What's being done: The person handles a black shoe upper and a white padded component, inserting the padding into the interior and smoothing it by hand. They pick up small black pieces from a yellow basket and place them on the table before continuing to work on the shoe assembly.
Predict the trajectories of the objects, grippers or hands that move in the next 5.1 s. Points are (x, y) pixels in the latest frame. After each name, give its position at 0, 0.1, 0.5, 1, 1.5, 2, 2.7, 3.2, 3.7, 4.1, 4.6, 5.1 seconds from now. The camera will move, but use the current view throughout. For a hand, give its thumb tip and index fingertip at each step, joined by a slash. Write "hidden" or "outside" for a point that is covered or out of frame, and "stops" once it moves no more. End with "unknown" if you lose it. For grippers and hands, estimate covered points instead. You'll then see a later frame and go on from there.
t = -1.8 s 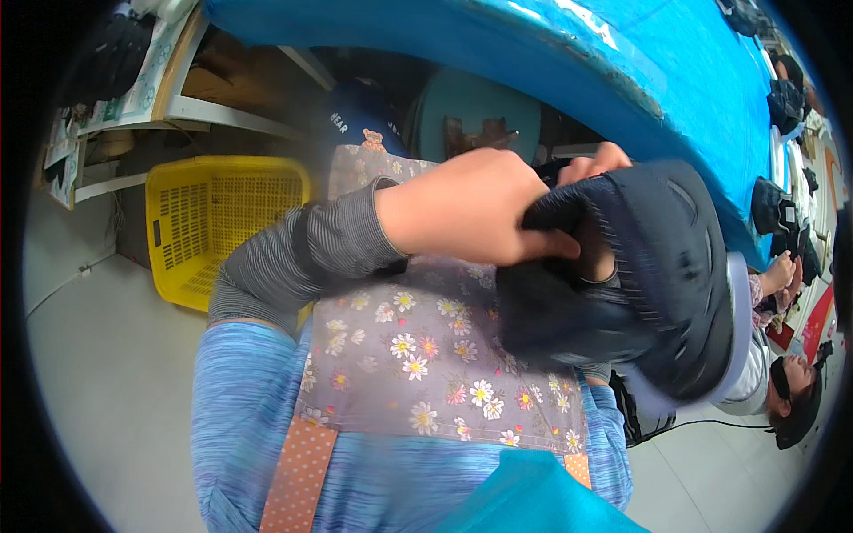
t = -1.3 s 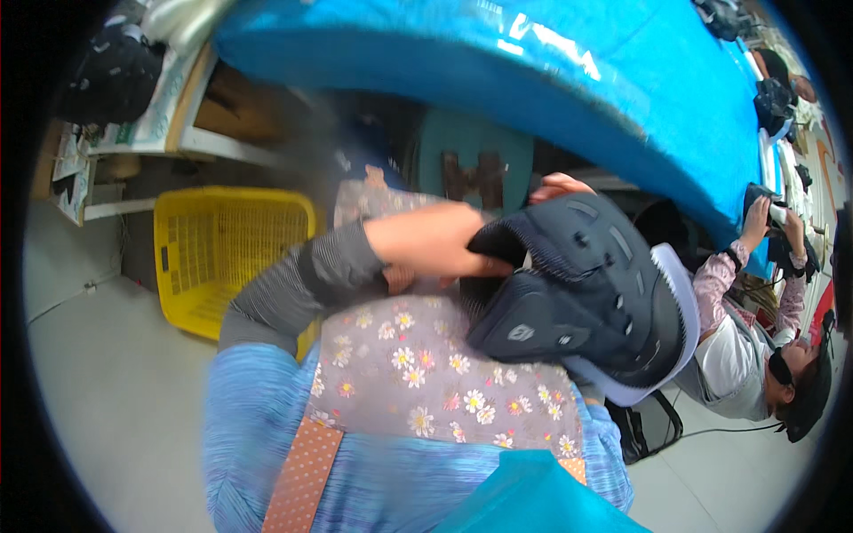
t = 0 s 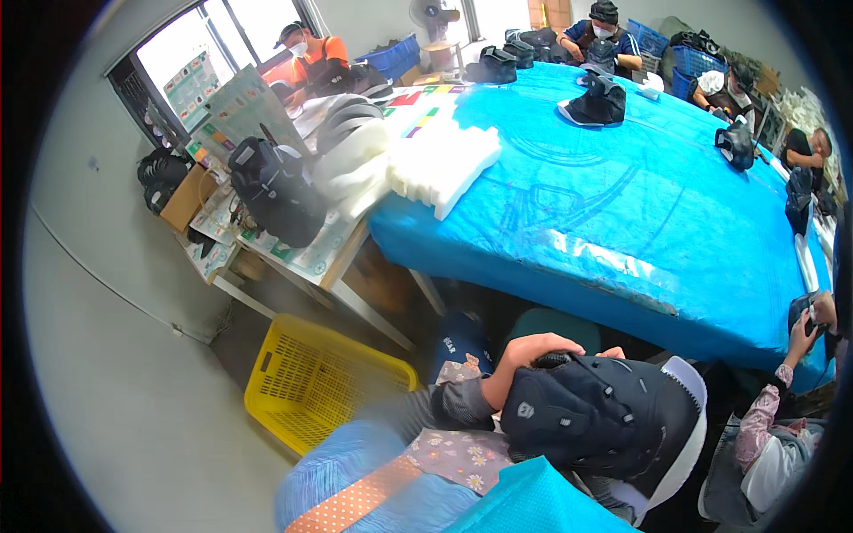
black shoe upper with padded collar: (606, 420) (604, 412) (579, 413) (557, 384) (565, 322) (491, 318) (490, 319) (465, 338) (483, 378) (496, 412) (495, 401) (600, 366)
left hand: (566, 383)/(575, 347) (567, 379)/(577, 344) (561, 385)/(571, 355) (562, 362)/(565, 321) (555, 311)/(557, 299) (524, 285)/(545, 285) (530, 283)/(549, 284) (500, 266)/(516, 252) (534, 294)/(522, 273) (520, 297)/(526, 278) (534, 290)/(522, 259) (581, 331)/(592, 319)
right hand: (603, 357)/(610, 354) (599, 360)/(607, 353) (597, 367)/(612, 345) (590, 356)/(594, 342) (627, 310)/(631, 301) (562, 350)/(588, 336) (579, 341)/(589, 338) (549, 351)/(582, 330) (551, 342)/(576, 334) (543, 346)/(570, 335) (543, 359)/(567, 337) (613, 323)/(622, 295)

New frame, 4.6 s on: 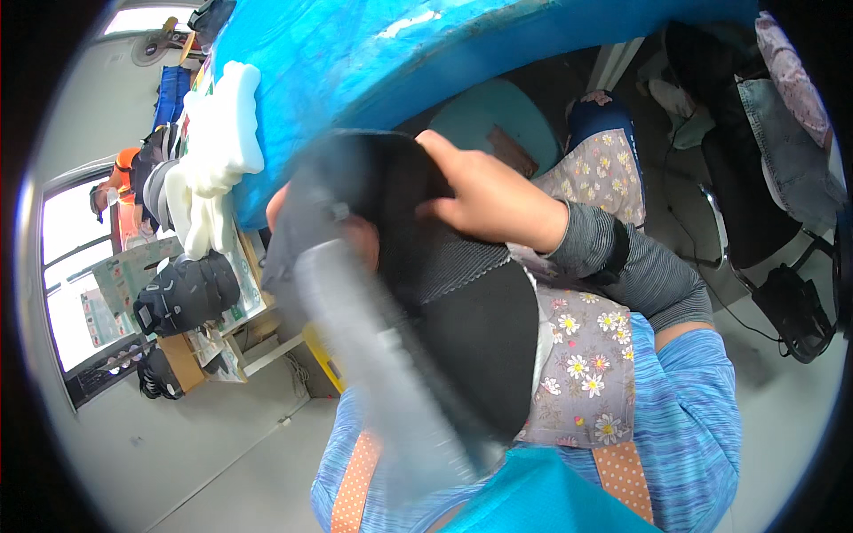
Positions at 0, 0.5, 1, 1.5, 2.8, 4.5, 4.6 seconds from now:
black shoe upper with padded collar: (407, 300) (490, 146) (569, 194) (576, 207) (560, 190) (497, 225) (502, 223)
left hand: (309, 175)/(288, 155) (431, 131)/(428, 108) (535, 211)/(525, 196) (560, 255)/(522, 245) (499, 255)/(487, 217) (517, 269)/(496, 250) (514, 263)/(495, 243)
right hand: (421, 202)/(419, 155) (441, 91)/(422, 52) (496, 123)/(497, 131) (528, 153)/(510, 150) (565, 179)/(543, 191) (561, 297)/(511, 251) (558, 298)/(510, 248)

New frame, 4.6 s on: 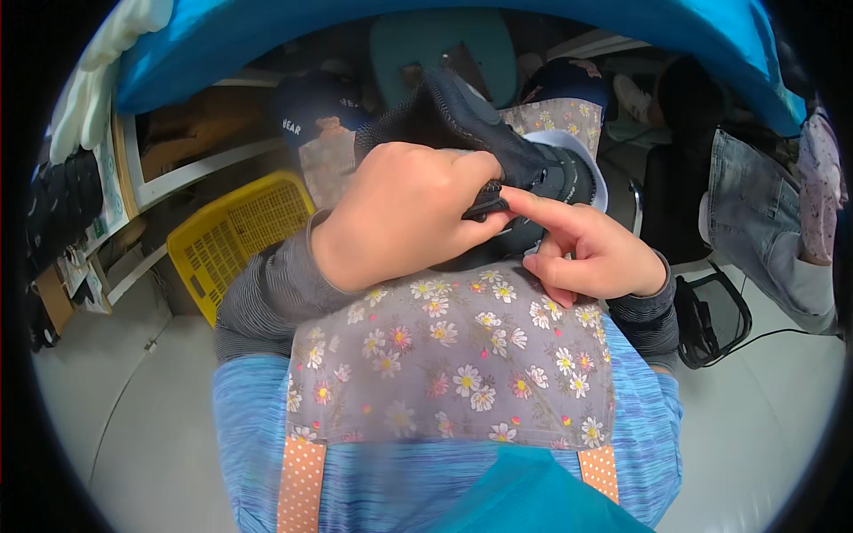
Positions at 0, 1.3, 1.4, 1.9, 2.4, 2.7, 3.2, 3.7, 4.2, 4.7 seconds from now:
black shoe upper with padded collar: (490, 160) (493, 182) (490, 179) (504, 153) (488, 195) (509, 199) (488, 189) (480, 181) (493, 167) (547, 47)
left hand: (489, 213)/(477, 183) (472, 211)/(468, 175) (472, 204)/(466, 174) (470, 274)/(481, 256) (427, 177)/(469, 107) (412, 197)/(443, 145) (404, 177)/(442, 121) (397, 168)/(413, 133) (391, 162)/(415, 127) (332, 34)/(323, 3)
right hand: (533, 269)/(488, 192) (546, 147)/(571, 122) (549, 146)/(569, 121) (544, 101)/(539, 78) (500, 180)/(522, 133) (515, 212)/(499, 180) (504, 217)/(453, 165) (496, 194)/(460, 164) (620, 103)/(639, 74) (699, 97)/(673, 71)

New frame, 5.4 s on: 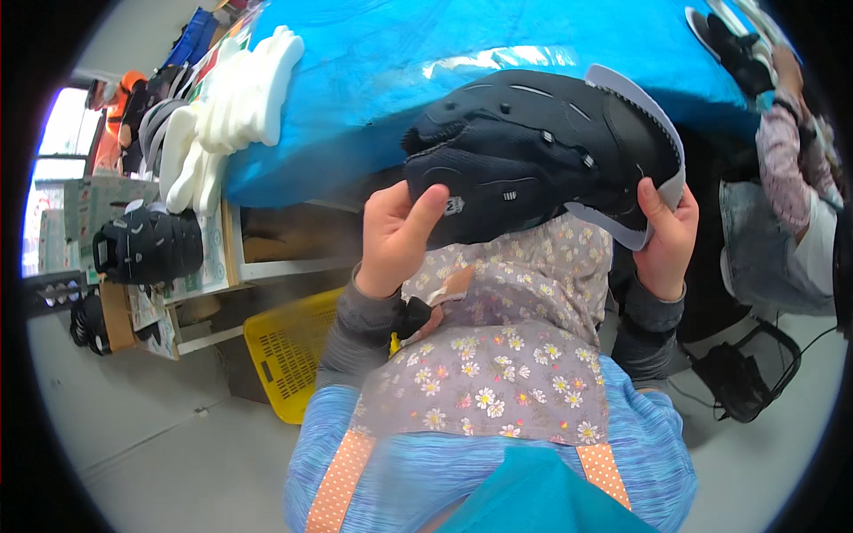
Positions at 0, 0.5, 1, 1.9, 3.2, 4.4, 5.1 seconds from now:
black shoe upper with padded collar: (540, 153) (536, 134) (503, 148) (203, 187) (128, 253) (122, 254) (123, 245)
left hand: (438, 190)/(456, 182) (432, 252)/(420, 189) (408, 372)/(280, 169) (196, 269)/(160, 279) (98, 243)/(92, 261) (90, 254)/(83, 256) (112, 299)/(113, 304)
right hand: (637, 186)/(635, 163) (661, 146)/(638, 121) (593, 122)/(551, 113) (629, 121)/(610, 111) (622, 150)/(612, 147) (638, 188)/(630, 184) (629, 177)/(622, 174)

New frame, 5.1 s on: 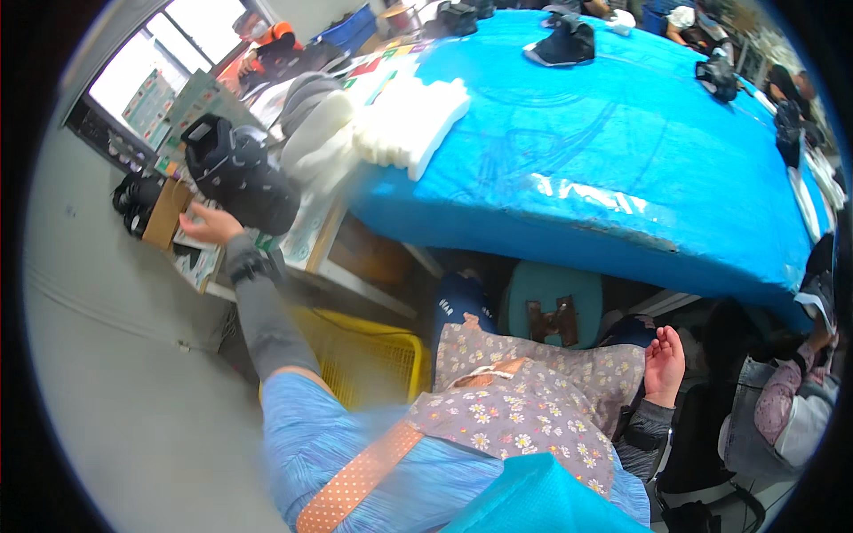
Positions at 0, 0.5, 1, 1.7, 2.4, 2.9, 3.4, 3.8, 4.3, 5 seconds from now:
black shoe upper with unpadded collar: (564, 44) (564, 44) (564, 44) (564, 44) (564, 44) (564, 44) (564, 44) (564, 44) (564, 44) (575, 106)
stack of white foam pads: (411, 124) (411, 124) (437, 144) (457, 157) (418, 95) (406, 110) stops
curved white foam pad: hidden hidden hidden (524, 176) (679, 171) (669, 172) stops
left hand: (188, 198)/(185, 202) (441, 166)/(420, 156) (487, 180)/(471, 177) (503, 213)/(494, 187) (455, 145)/(450, 131) (466, 157)/(461, 161) (473, 157)/(466, 158) (533, 101)/(527, 97) (556, 82)/(548, 74) (578, 162)/(564, 159)
right hand: (670, 331)/(666, 327) (666, 339)/(664, 336) (586, 288)/(593, 273) (540, 215)/(534, 179) (683, 204)/(698, 194) (673, 202)/(689, 188) (669, 202)/(686, 189) (667, 205)/(686, 191) (666, 213)/(685, 197) (668, 206)/(689, 192)

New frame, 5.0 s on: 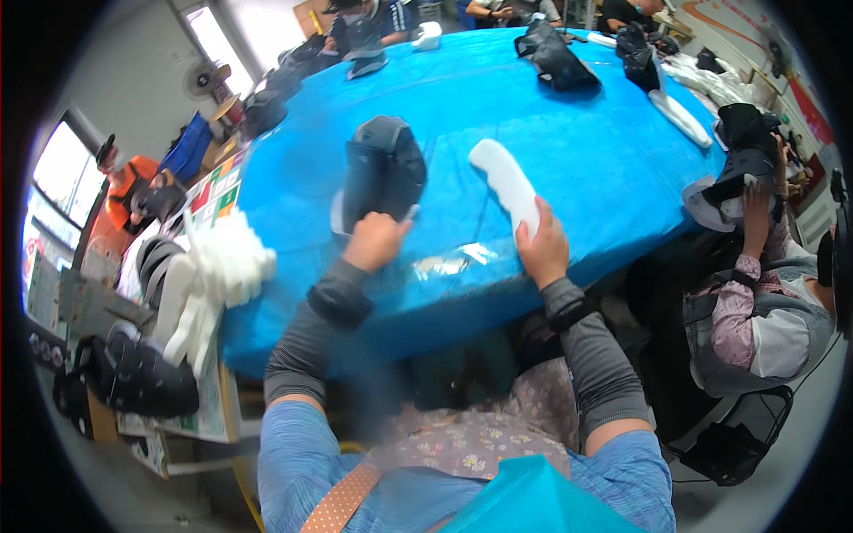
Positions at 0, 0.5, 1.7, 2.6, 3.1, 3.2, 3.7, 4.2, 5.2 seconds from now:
black shoe upper with unpadded collar: (381, 176) (407, 239) (442, 274) (442, 274) (442, 274) (442, 274) (439, 239) (431, 312) (436, 299)
curved white foam pad: (508, 187) (555, 186) (455, 360) (448, 405) (465, 366) (487, 359) (525, 314) (330, 313) (423, 317)
left hand: (411, 229)/(398, 230) (405, 308)/(399, 290) (402, 343)/(341, 301) (431, 458)/(418, 382) (486, 393)/(467, 362) (488, 405)/(457, 348) (372, 226)/(381, 221) (368, 313)/(355, 288) (400, 337)/(367, 292)
right hand: (524, 222)/(541, 195) (561, 238)/(554, 222) (514, 367)/(525, 306) (451, 429)/(460, 354) (460, 404)/(468, 329) (484, 381)/(491, 324) (550, 345)/(560, 310) (373, 336)/(374, 287) (450, 331)/(444, 308)

